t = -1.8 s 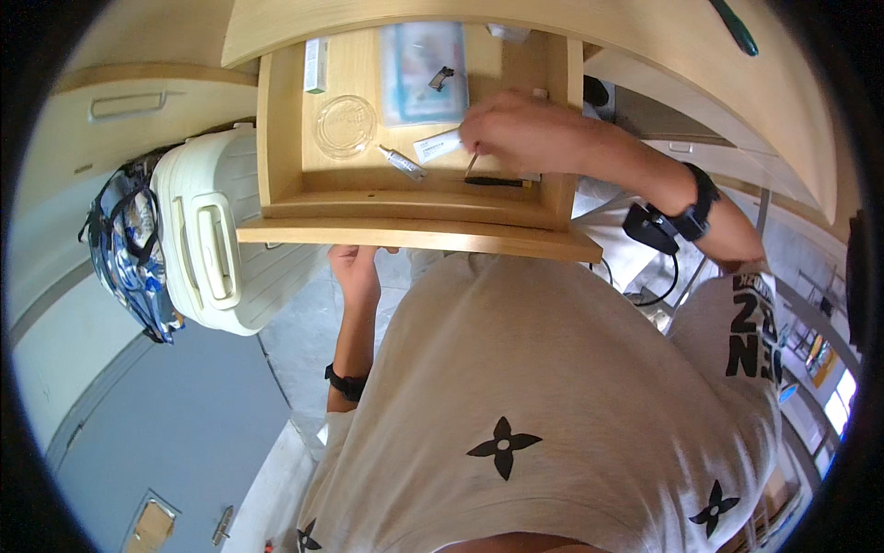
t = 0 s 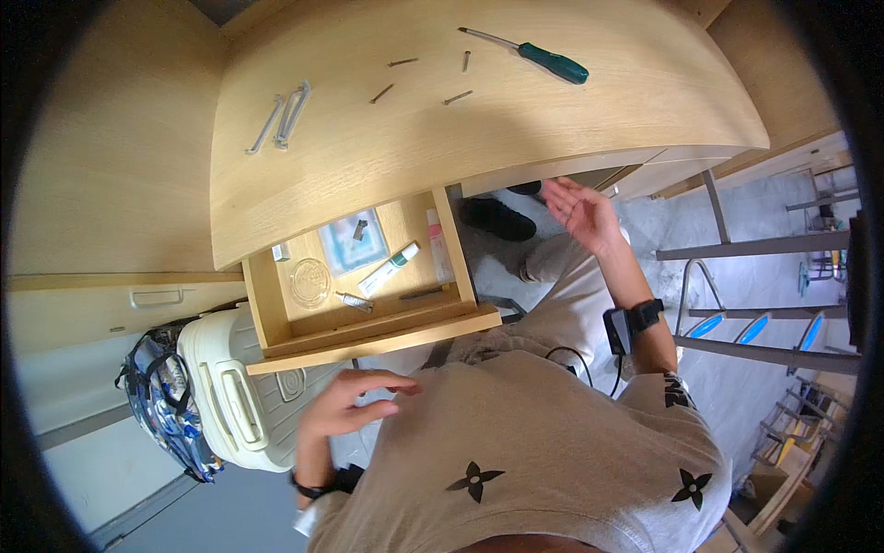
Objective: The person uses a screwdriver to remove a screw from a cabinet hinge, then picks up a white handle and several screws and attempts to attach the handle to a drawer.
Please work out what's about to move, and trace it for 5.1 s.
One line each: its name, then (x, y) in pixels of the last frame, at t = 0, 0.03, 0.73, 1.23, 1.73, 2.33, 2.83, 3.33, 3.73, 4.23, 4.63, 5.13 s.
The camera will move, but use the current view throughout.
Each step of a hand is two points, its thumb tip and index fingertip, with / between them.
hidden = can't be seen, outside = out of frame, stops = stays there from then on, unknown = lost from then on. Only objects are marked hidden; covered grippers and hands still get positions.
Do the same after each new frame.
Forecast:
wide wooden drawer: (566, 167) (566, 166) (581, 203) (582, 269) stops
steel pot with black handle and fork: hidden hidden (553, 165) (561, 199) (561, 183) (561, 170) (567, 176) stops
long metal screw: (381, 94) (381, 94) (417, 84) hidden hidden hidden (569, 295) (591, 281) (582, 311) (581, 315) (582, 322) hidden
long metal screw: (457, 97) (457, 97) (457, 97) hidden hidden hidden hidden (609, 273) (638, 274) (637, 281) (637, 282) hidden
left hand: (391, 392)/(399, 376) (386, 403)/(398, 386) (408, 89)/(402, 84) (458, 112)/(459, 106) (544, 336)/(545, 336) (547, 345)/(550, 348) (562, 289)/(562, 289) (588, 285)/(585, 270) (578, 297)/(576, 289) (580, 308)/(580, 301) (584, 307)/(581, 299) (595, 338)/(583, 316)
right hand: (568, 187)/(553, 181) (574, 184)/(561, 178) (588, 242)/(578, 230) (593, 347)/(577, 336) (592, 246)/(592, 242) (614, 182)/(616, 171) (605, 259)/(592, 244) (595, 285)/(586, 268) (627, 287)/(620, 281) (628, 294)/(623, 282) (629, 298)/(628, 291) (653, 351)/(631, 297)

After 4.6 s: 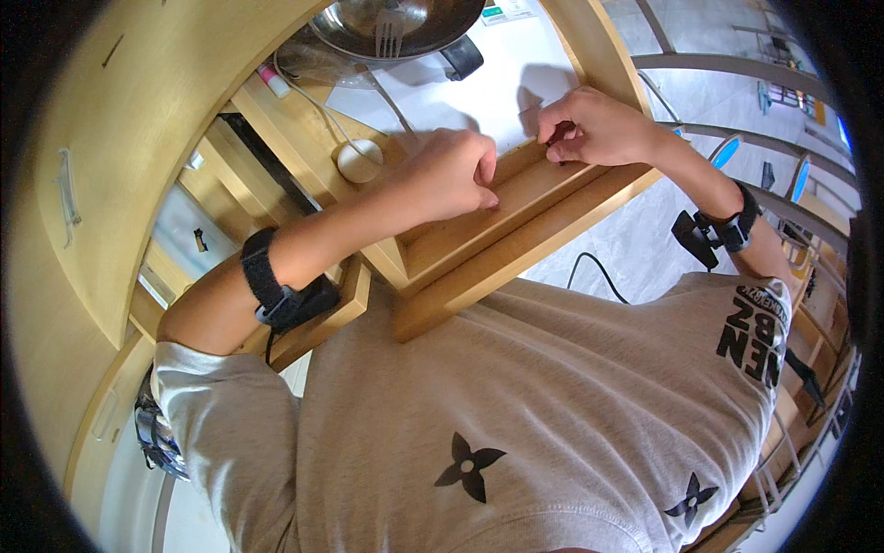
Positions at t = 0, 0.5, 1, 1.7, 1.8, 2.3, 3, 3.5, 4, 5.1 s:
narrow wooden drawer: outside outside outside outside outside outside (680, 0) (730, 31) (739, 77) (717, 59)
long metal screw: (113, 51) (113, 51) (105, 57) hidden hidden hidden hidden hidden (673, 63) (683, 80)
long metal screw: outside outside outside (152, 7) (148, 15) (147, 48) (154, 41) outside (683, 63) (705, 67)
left hand: (494, 184)/(485, 175) (512, 244)/(493, 201) unknown
right hand: (560, 153)/(557, 144) (608, 231)/(563, 153) outside outside outside outside outside (652, 52)/(673, 39) (726, 158)/(728, 148) (719, 75)/(709, 69)

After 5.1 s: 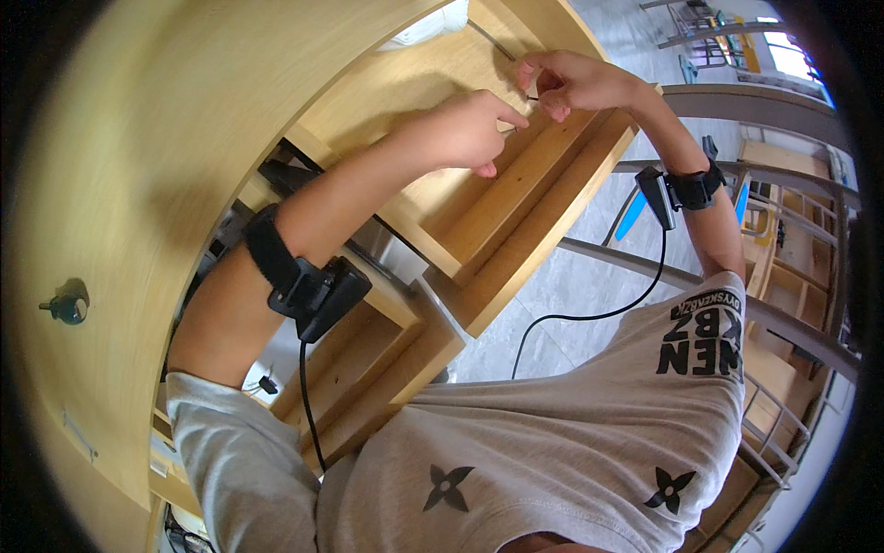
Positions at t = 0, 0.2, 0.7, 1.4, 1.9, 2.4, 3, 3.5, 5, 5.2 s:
long metal screw: (508, 133) (509, 139) (510, 155) (511, 177) (511, 174) hidden hidden hidden hidden hidden
long metal screw: (533, 98) (542, 98) (553, 109) (550, 117) (553, 118) (553, 119) hidden hidden hidden hidden
left hand: (485, 136)/(517, 132) (485, 141)/(522, 133) (493, 158)/(498, 165) (520, 150)/(522, 150) (511, 157)/(510, 155) (530, 189)/(507, 190) (550, 219)/(524, 207) (178, 387)/(178, 341) outside (269, 546)/(269, 543)
right hand: (552, 101)/(536, 100) (556, 105)/(541, 98) (554, 111)/(555, 106) (551, 111)/(552, 109) (551, 107)/(555, 106) (559, 105)/(556, 102) (566, 121)/(566, 116) (561, 72)/(547, 47) (222, 552)/(220, 548) (235, 529)/(232, 524)

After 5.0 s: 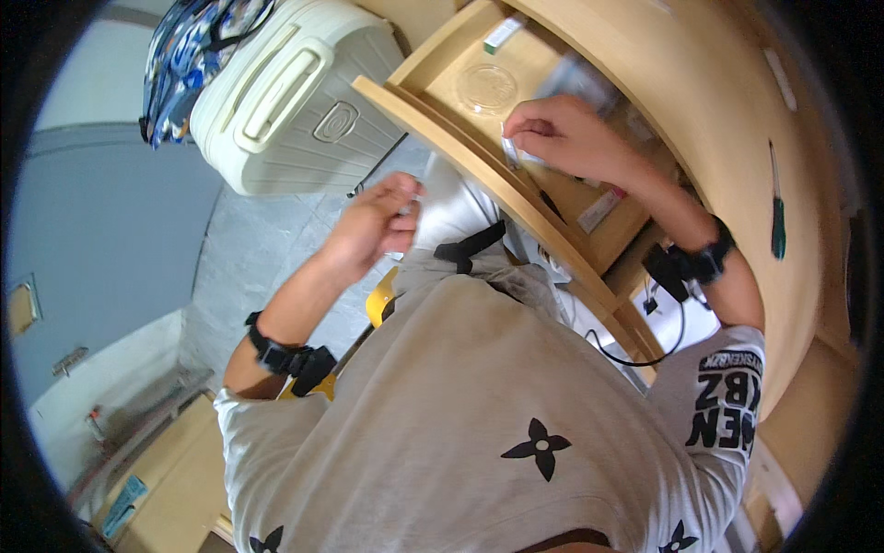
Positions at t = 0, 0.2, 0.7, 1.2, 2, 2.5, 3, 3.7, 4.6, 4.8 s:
white U-shaped handle: hidden (440, 232) (462, 227) (462, 225) (471, 218) stops
left hand: (410, 185)/(418, 199) (441, 195)/(449, 199) (446, 194)/(459, 196) (443, 194)/(458, 193) (445, 187)/(467, 197) (441, 186)/(464, 198) (441, 186)/(464, 199) (443, 190)/(464, 199) (444, 188)/(465, 197) (440, 184)/(464, 190)
right hand: (523, 137)/(518, 134) (498, 162)/(488, 154) (490, 155)/(485, 151) (482, 150)/(476, 147) (474, 139)/(481, 141) (474, 142)/(480, 145) (474, 144)/(477, 150) (467, 150)/(475, 159) (468, 148)/(480, 162) (465, 141)/(476, 159)

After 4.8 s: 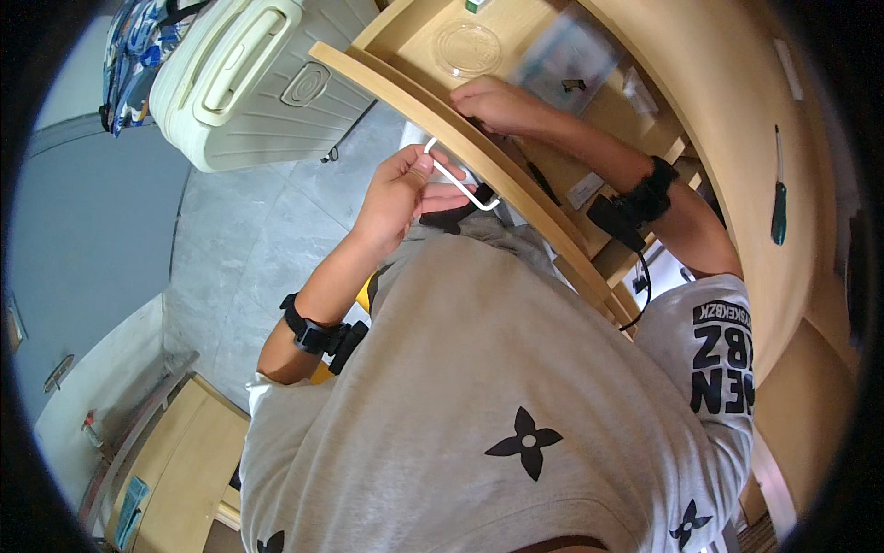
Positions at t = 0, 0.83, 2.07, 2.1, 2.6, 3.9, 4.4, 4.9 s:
white U-shaped handle: (454, 180) (449, 181) (444, 181) (444, 182) (443, 181) (447, 171) (447, 161) (442, 160)
left hand: (424, 149)/(449, 155) (468, 191)/(475, 180) (471, 194)/(475, 188) (470, 193)/(475, 188) (466, 190)/(474, 186) (467, 176)/(470, 176) (469, 165)/(472, 166) (469, 165)/(466, 166)
right hand: (453, 105)/(464, 123) (521, 175)/(516, 165) (519, 171)/(516, 167) (518, 171)/(516, 168) (518, 169)/(513, 166) (520, 154)/(513, 152) (523, 148)/(514, 148) (521, 143)/(510, 145)

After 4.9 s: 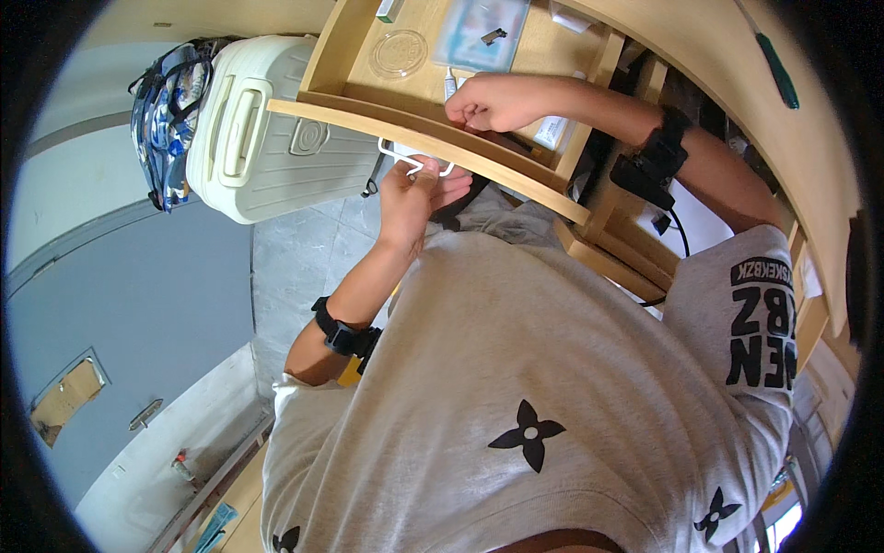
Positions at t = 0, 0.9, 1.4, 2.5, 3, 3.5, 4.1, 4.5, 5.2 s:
white U-shaped handle: (410, 162) (414, 166) (421, 164) (428, 164) (429, 161) (438, 175) (433, 179) (433, 178) (429, 167)
left hand: (435, 158)/(437, 160) (447, 167)/(439, 159) (455, 169)/(473, 175) (458, 169)/(477, 179) (459, 170)/(476, 185) (461, 174)/(479, 194) (455, 173)/(470, 184) (455, 170)/(473, 184) (447, 166)/(465, 172)
right hand: (480, 121)/(470, 127) (479, 130)/(474, 133) (484, 130)/(486, 131) (480, 132)/(497, 129) (484, 135)/(504, 132) (472, 130)/(495, 125) (469, 132)/(490, 131) (478, 133)/(497, 128) (483, 133)/(504, 132)

